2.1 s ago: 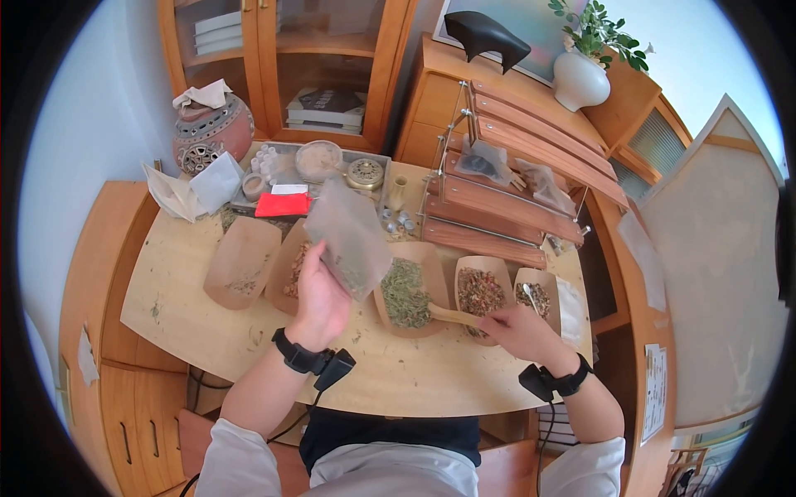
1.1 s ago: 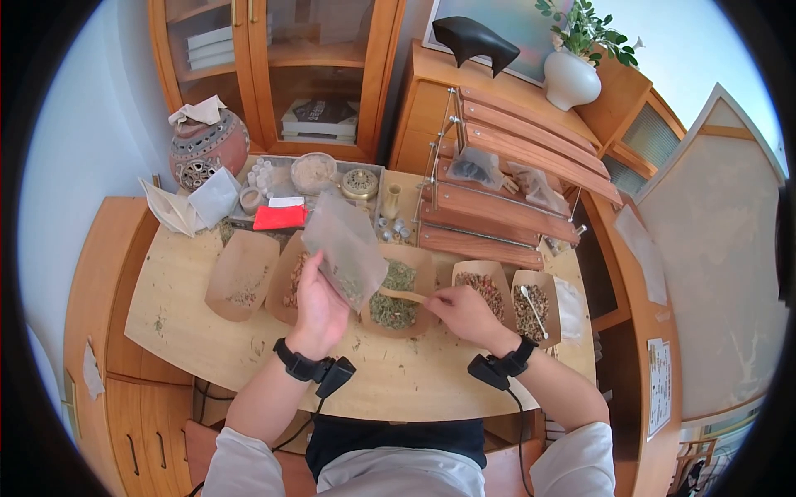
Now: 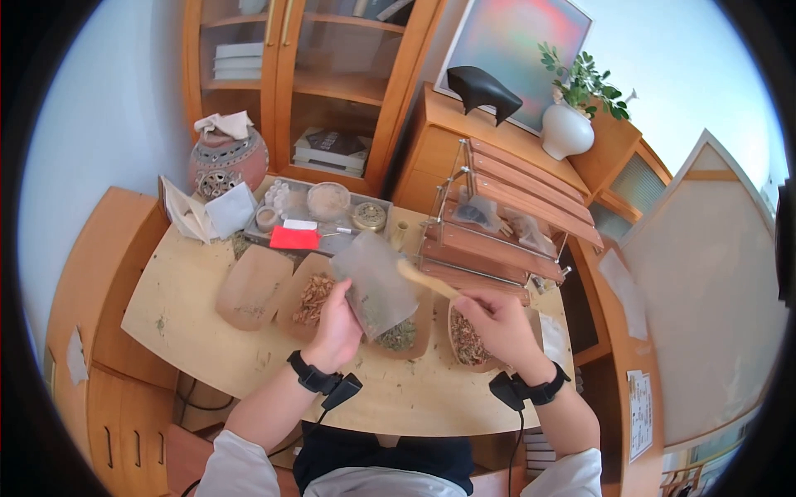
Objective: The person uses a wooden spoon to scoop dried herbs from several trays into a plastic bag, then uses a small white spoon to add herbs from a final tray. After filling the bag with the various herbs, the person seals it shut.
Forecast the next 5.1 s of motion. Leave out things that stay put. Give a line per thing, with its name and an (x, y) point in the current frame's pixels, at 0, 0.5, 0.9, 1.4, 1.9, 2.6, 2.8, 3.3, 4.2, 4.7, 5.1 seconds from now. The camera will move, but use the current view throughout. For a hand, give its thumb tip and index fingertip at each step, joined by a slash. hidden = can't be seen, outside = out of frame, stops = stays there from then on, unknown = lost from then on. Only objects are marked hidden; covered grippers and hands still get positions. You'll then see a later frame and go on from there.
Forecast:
translucent plastic bag: (374, 283) (358, 273) (361, 275) (365, 278) (365, 277) (371, 281) (377, 285) (366, 279) (366, 277) (365, 279) (374, 282)
wooden tongs: (432, 282) (409, 319) (431, 304) (430, 320) (411, 328) (448, 287) (434, 279) (447, 319) (408, 333) (434, 306) (420, 288)
left hand: (350, 278)/(369, 270) (334, 270)/(353, 261) unknown
right hand: (461, 302)/(460, 300) (424, 327)/(425, 321) (450, 311)/(450, 308) (452, 324)/(453, 331) (428, 339)/(428, 339) (475, 304)/(471, 300) (463, 297)/(458, 292) (473, 324)/(472, 328) (424, 340)/(424, 340) (457, 321)/(455, 319) (448, 303)/(448, 299)

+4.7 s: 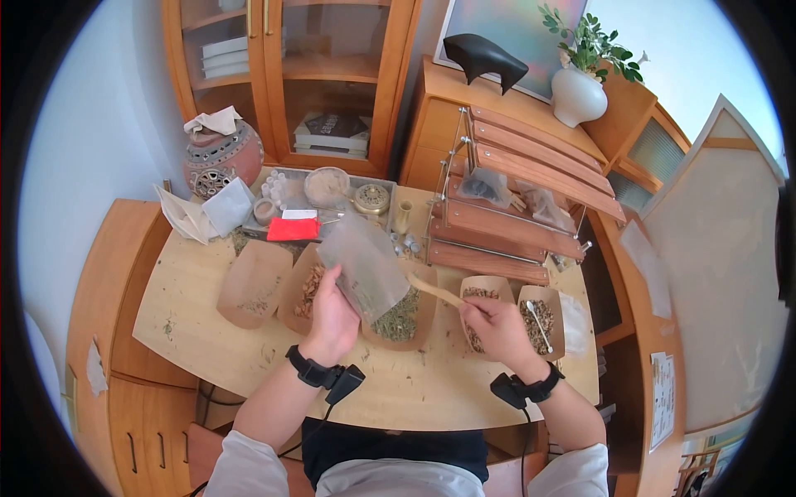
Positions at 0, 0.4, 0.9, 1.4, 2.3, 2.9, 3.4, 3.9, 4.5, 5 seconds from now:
translucent plastic bag: (364, 267) (374, 270) (354, 264) stops
wooden tongs: (440, 293) (420, 276) (442, 267) (439, 302) (443, 286) (433, 325) (451, 296) (444, 343) (455, 317) (448, 307)
left hand: (338, 264)/(357, 253) (346, 265)/(365, 254) (331, 263)/(350, 248) stops
right hand: (465, 308)/(464, 306) (452, 291)/(453, 287) (475, 282)/(471, 279) (459, 310)/(453, 302) (465, 293)/(465, 294) (462, 326)/(457, 324) (470, 303)/(473, 307) (472, 346)/(472, 343) (481, 320)/(482, 320) (467, 314)/(468, 320)

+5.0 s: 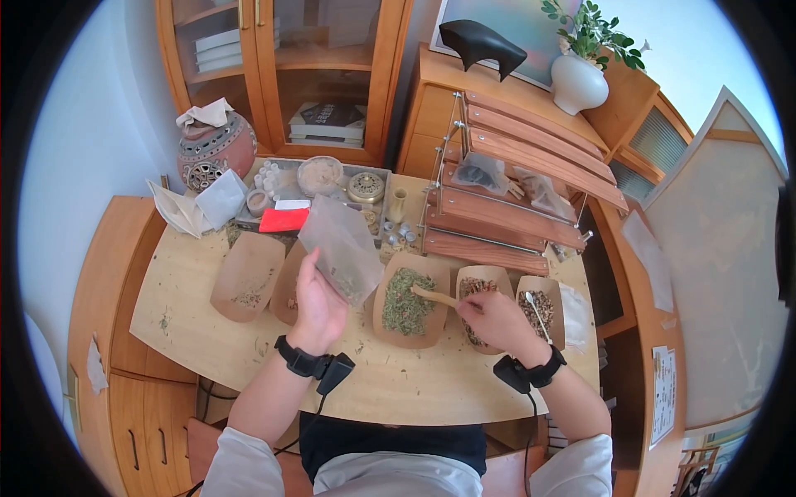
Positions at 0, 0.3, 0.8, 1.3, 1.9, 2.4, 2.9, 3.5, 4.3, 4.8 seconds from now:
translucent plastic bag: (341, 250) (346, 252) (357, 258) (377, 267) (351, 255) (352, 255) (352, 256) (355, 256) (359, 259) (345, 253)
wooden tongs: (443, 298) (425, 300) (437, 288) (430, 274) (411, 305) (447, 301) (414, 308) (430, 291) (440, 254) (411, 292)
left hand: (316, 247)/(337, 233) (321, 249)/(341, 236) (333, 251)/(355, 243) (351, 259)/(372, 252) (324, 252)/(346, 238) (327, 251)/(348, 238) (326, 251)/(347, 238) (327, 251)/(351, 241) (330, 253)/(353, 242) (319, 250)/(340, 236)
right hand: (462, 305)/(464, 311) (441, 312)/(446, 314) (459, 302)/(457, 297) (453, 289)/(454, 279) (431, 318)/(428, 308) (469, 306)/(469, 307) (431, 322)/(432, 318) (451, 309)/(451, 303) (473, 275)/(470, 271) (424, 299)/(423, 294)

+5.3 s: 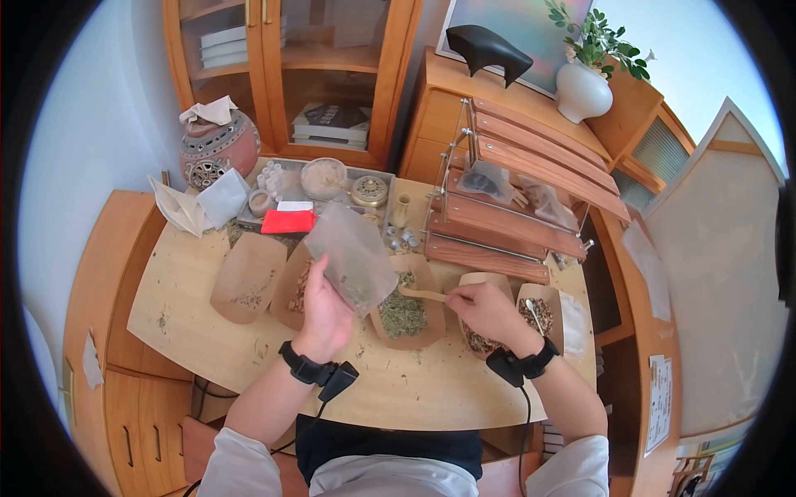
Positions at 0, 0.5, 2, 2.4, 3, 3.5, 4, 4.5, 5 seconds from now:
wooden tongs: (430, 294) (412, 312) (444, 264) (440, 301) (434, 302) (435, 306) (421, 309) (454, 273) (446, 270)
right hand: (454, 299)/(450, 300) (430, 324)/(427, 319) (474, 289)/(469, 280) (458, 314)/(455, 309) (455, 306)/(454, 301) (457, 316)/(457, 321) (438, 321)/(438, 316) (480, 295)/(477, 289) (479, 297)/(476, 286)

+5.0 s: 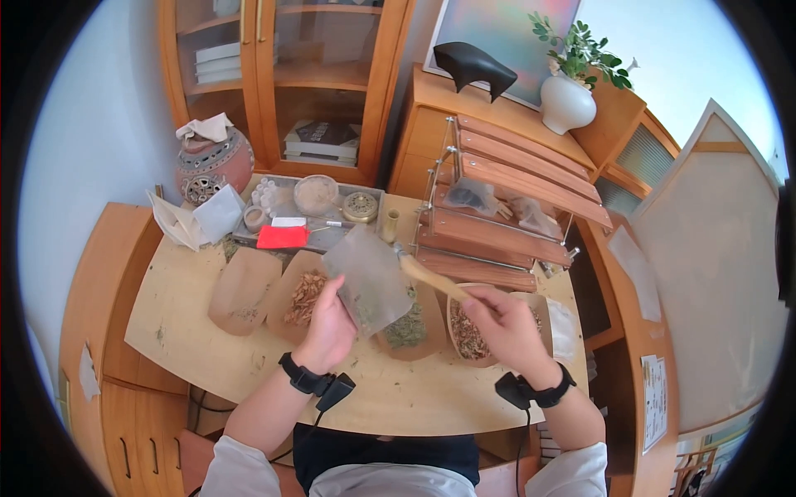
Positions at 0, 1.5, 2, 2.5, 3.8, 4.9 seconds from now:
translucent plastic bag: (367, 280) (417, 394) (425, 406) (420, 403) (450, 446) (437, 430)
wooden tongs: (435, 281) (428, 331) stops
left hand: (342, 274)/(363, 265) (381, 405)/(376, 385) (378, 405)/(375, 397) (385, 409)/(379, 394) (409, 431)/(417, 441) (405, 406)/(412, 409)
right hand: (467, 305)/(464, 295) (458, 413)/(457, 406) (475, 411)/(476, 408) (466, 410)/(469, 406) (488, 440)/(482, 432) (470, 427)/(467, 421)

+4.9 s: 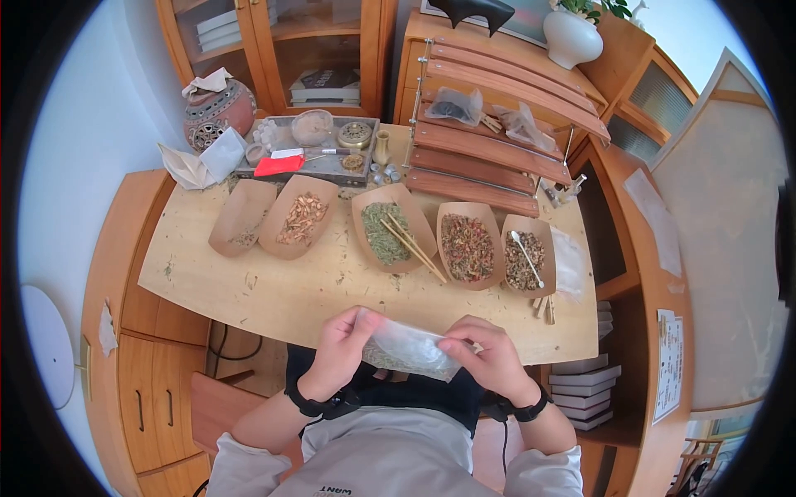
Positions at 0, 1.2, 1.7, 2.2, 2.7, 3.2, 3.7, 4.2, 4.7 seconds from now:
translucent plastic bag: (408, 349) (391, 329) (380, 322) (389, 331) (404, 341) (408, 328) (462, 224) (437, 170) (432, 164)
wooden clothespin: (550, 312) (550, 312) (565, 311) (442, 338) (435, 349) (441, 325) (496, 228) hidden hidden
left hand: (375, 317)/(384, 323) (390, 329)/(391, 313) (391, 328)/(388, 305) (400, 339)/(400, 319) (414, 349)/(416, 331) (413, 332)/(409, 307) (348, 319)/(339, 302) (356, 329)/(350, 312) (370, 336)/(366, 317)
right hand: (444, 349)/(442, 342) (556, 318)/(564, 316) (565, 325)/(565, 325) (459, 351)/(459, 339) (453, 358)/(451, 347) (432, 356)/(426, 344) (483, 241)/(473, 245) (445, 186)/(450, 183) (465, 235)/(470, 225)

